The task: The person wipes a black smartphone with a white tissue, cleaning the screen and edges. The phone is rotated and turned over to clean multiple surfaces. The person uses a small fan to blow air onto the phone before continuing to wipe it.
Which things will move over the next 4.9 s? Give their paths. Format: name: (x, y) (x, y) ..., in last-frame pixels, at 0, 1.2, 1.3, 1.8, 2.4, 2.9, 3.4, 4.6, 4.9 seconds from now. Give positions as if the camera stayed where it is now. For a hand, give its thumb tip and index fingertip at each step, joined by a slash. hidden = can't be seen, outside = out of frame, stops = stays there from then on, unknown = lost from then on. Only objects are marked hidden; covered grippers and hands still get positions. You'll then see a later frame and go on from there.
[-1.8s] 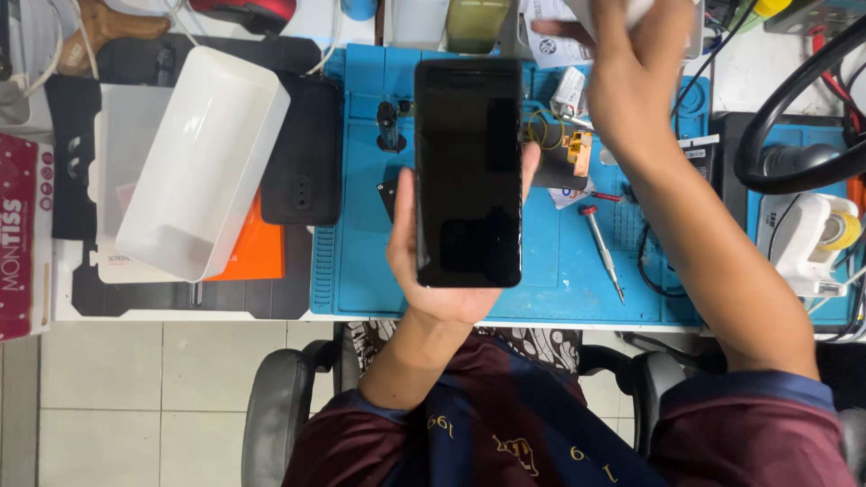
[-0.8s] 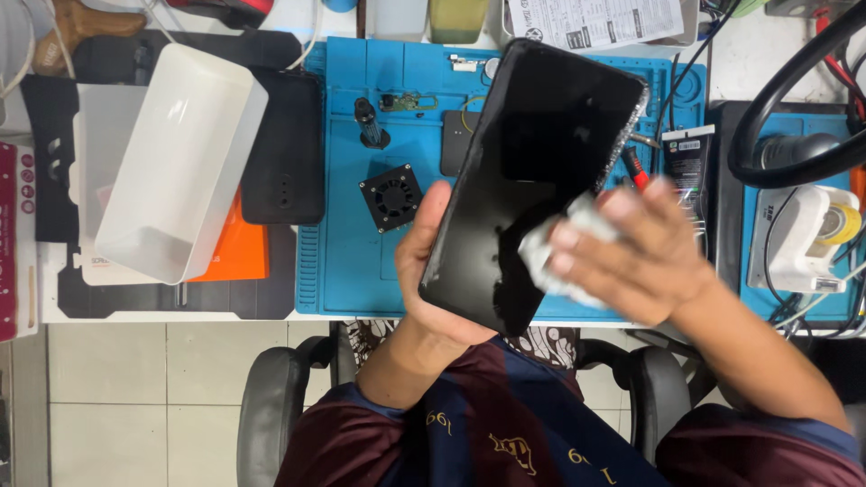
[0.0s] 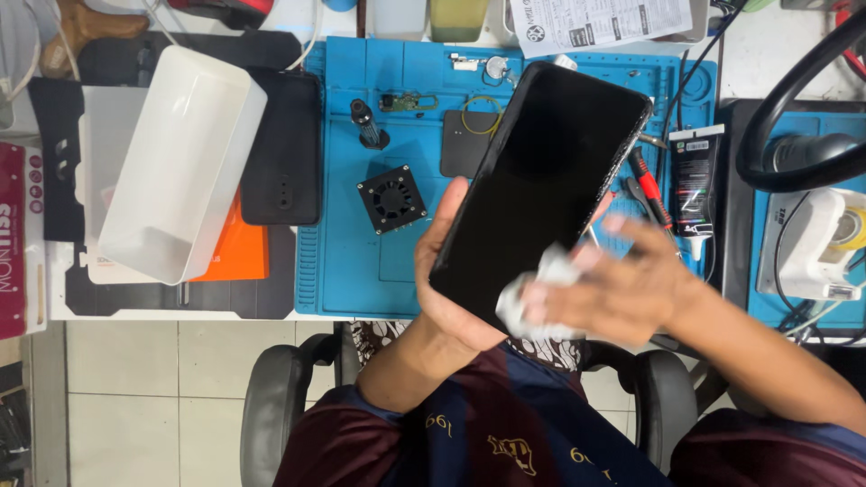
black smartphone: (539, 198) (536, 202) (538, 199) (549, 201) (538, 208) (526, 215) (525, 222) (523, 235) (513, 228)
white tissue: (540, 298) (555, 271) (526, 320) (506, 338) (533, 340) (595, 200) (578, 251) (612, 210) (550, 273)
left hand: (453, 194)/(517, 194) (465, 188)/(536, 174) (468, 195)/(554, 187) (470, 187)/(552, 177) (441, 187)/(534, 180) (429, 185)/(536, 168) (442, 208)/(534, 170) (447, 235)/(507, 230) (433, 243)/(498, 220)
right hand: (550, 294)/(535, 287) (560, 277)/(547, 266) (542, 312)/(524, 312) (538, 325)/(516, 323) (553, 341)/(535, 329) (597, 253)/(604, 206) (580, 264)/(571, 252) (598, 241)/(594, 217) (571, 268)/(564, 241)

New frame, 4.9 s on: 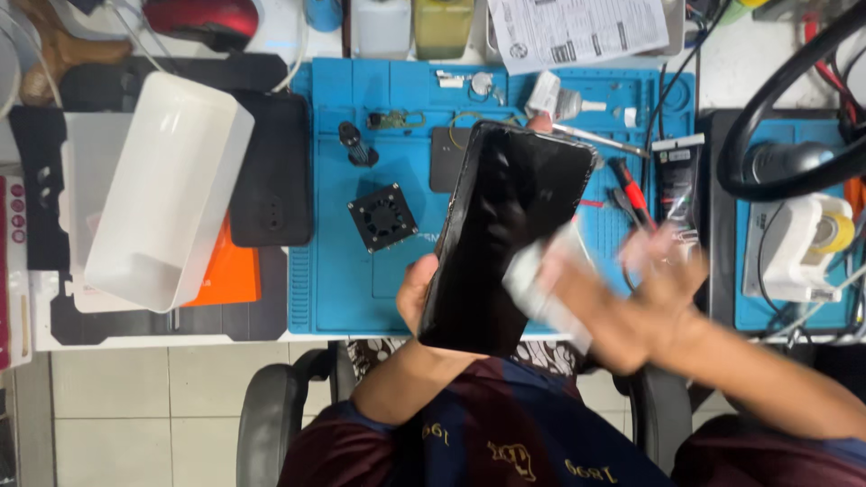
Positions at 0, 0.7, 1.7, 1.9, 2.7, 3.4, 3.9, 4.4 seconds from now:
black smartphone: (507, 238) (503, 254) (497, 265) (482, 262) (495, 262) (502, 253) (512, 241) (515, 241)
white tissue: (545, 281) (582, 205) (577, 217) (533, 309) (561, 224) (511, 334) (492, 345) (487, 338)
left hand: (429, 255)/(492, 230) (441, 272)/(495, 222) (433, 286)/(495, 247) (423, 286)/(480, 248) (431, 286)/(484, 232) (429, 251)/(502, 248) (438, 229)/(510, 210) (444, 217)/(528, 207)
right hand: (566, 276)/(558, 250) (586, 256)/(588, 197) (580, 258)/(586, 201) (543, 314)/(540, 256) (574, 254)/(571, 205) (520, 315)/(512, 300) (531, 340)/(506, 325) (518, 317)/(502, 293)

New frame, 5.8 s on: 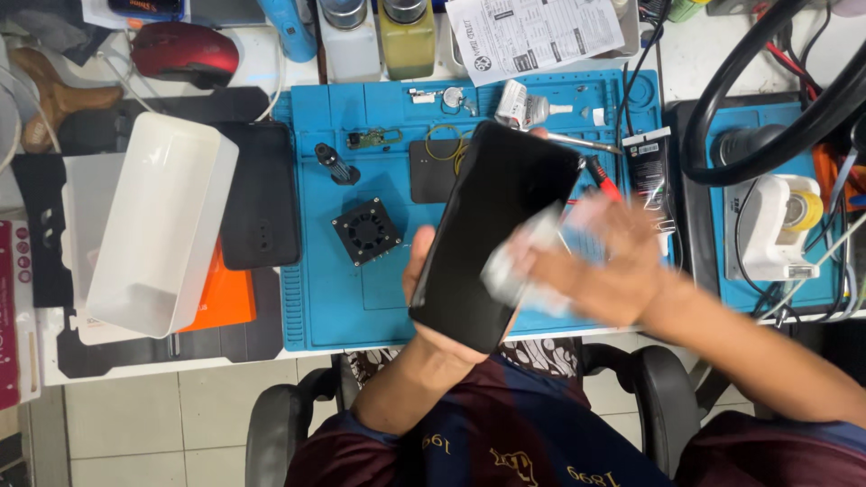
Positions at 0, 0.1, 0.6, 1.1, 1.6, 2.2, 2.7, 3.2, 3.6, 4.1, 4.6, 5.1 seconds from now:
black smartphone: (497, 237) (493, 249) (485, 261) (487, 246) (493, 231) (466, 227) (467, 234) (454, 227) (469, 235) (481, 239) (473, 226) (458, 229)
white tissue: (524, 264) (567, 191) (557, 211) (529, 211) (481, 282) (470, 323) (482, 304) (488, 346) (475, 300) (505, 274) (527, 295) (511, 355)
left hand: (429, 230)/(497, 209) (429, 236)/(494, 213) (418, 267)/(484, 239) (423, 255)/(482, 213) (424, 231)/(510, 175) (450, 274)/(422, 169) (454, 250)/(431, 162) (431, 246)/(412, 163) (451, 241)/(430, 165) (461, 251)/(441, 168) (448, 216)/(419, 149) (437, 217)/(425, 153)
right hand: (541, 284)/(520, 264) (558, 246)/(547, 215) (557, 254)/(551, 219) (532, 257)/(514, 207) (490, 369)/(475, 282) (471, 444)/(480, 306) (463, 401)/(496, 267) (453, 438)/(495, 305) (449, 416)/(490, 272) (473, 356)/(496, 246) (539, 329)/(541, 280) (508, 342)/(505, 306)

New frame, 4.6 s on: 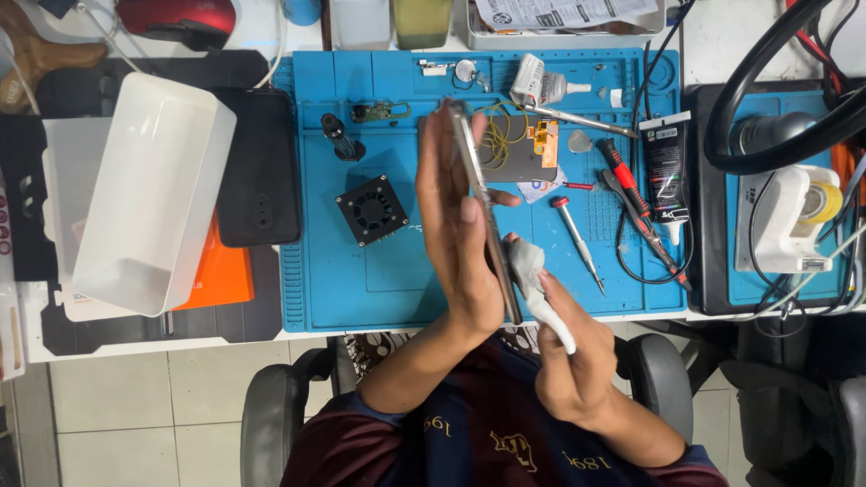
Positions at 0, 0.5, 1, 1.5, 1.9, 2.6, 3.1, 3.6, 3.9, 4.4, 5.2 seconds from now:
black smartphone: (486, 214) (469, 216) (476, 218) (476, 229) (487, 235) (500, 237) (549, 254) (562, 248) (580, 256) (610, 268) (592, 249)
white tissue: (534, 287) (517, 348) (502, 339) (497, 346) (495, 282) (473, 298) (496, 317) (475, 359) (509, 315) (608, 280) (510, 347)
left hand: (461, 203)/(431, 129) (448, 203)/(437, 134) (454, 215)/(448, 145) (454, 227)/(461, 149) (470, 239)/(477, 161) (466, 227)/(492, 158) (520, 236)/(568, 237) (549, 221)/(599, 185) (544, 234)/(598, 224) (585, 238)/(643, 237) (556, 230)/(612, 211)
right hand: (545, 321)/(549, 272) (514, 335)/(514, 298) (510, 335)/(509, 293) (508, 336)/(504, 294) (506, 306)/(513, 258) (488, 358)/(476, 282) (521, 356)/(487, 297) (506, 408)/(462, 352) (547, 358)/(499, 303) (613, 363)/(578, 270) (566, 375)/(523, 333)

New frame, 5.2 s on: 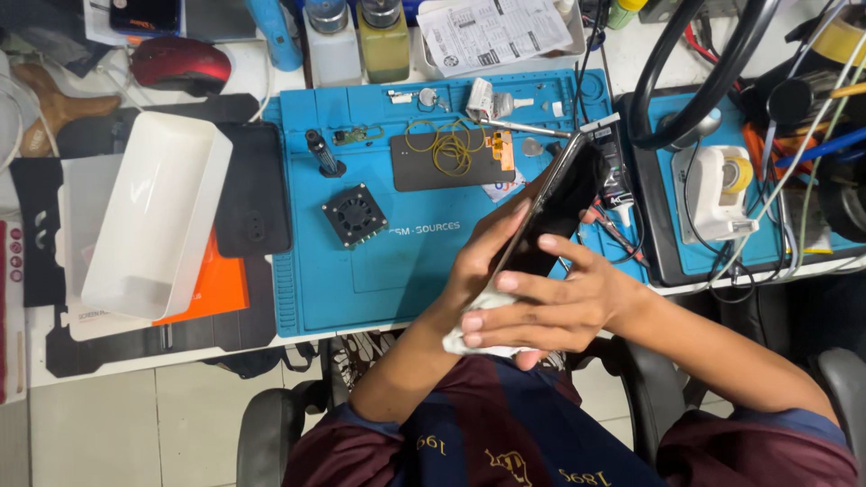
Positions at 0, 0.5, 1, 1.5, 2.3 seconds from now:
black smartphone: (541, 233) (524, 241) (516, 236) (482, 220) (448, 249)
white tissue: (480, 329) (497, 280) (514, 195) (441, 314) (419, 323)
left hand: (508, 219)/(554, 199) (493, 225)/(531, 211) (483, 211)/(526, 203) (453, 215)/(496, 192) (403, 235)/(467, 208)
right hand: (533, 348)/(491, 315) (524, 313)/(489, 270) (518, 268)/(485, 203) (478, 338)/(437, 286) (452, 413)/(416, 334)

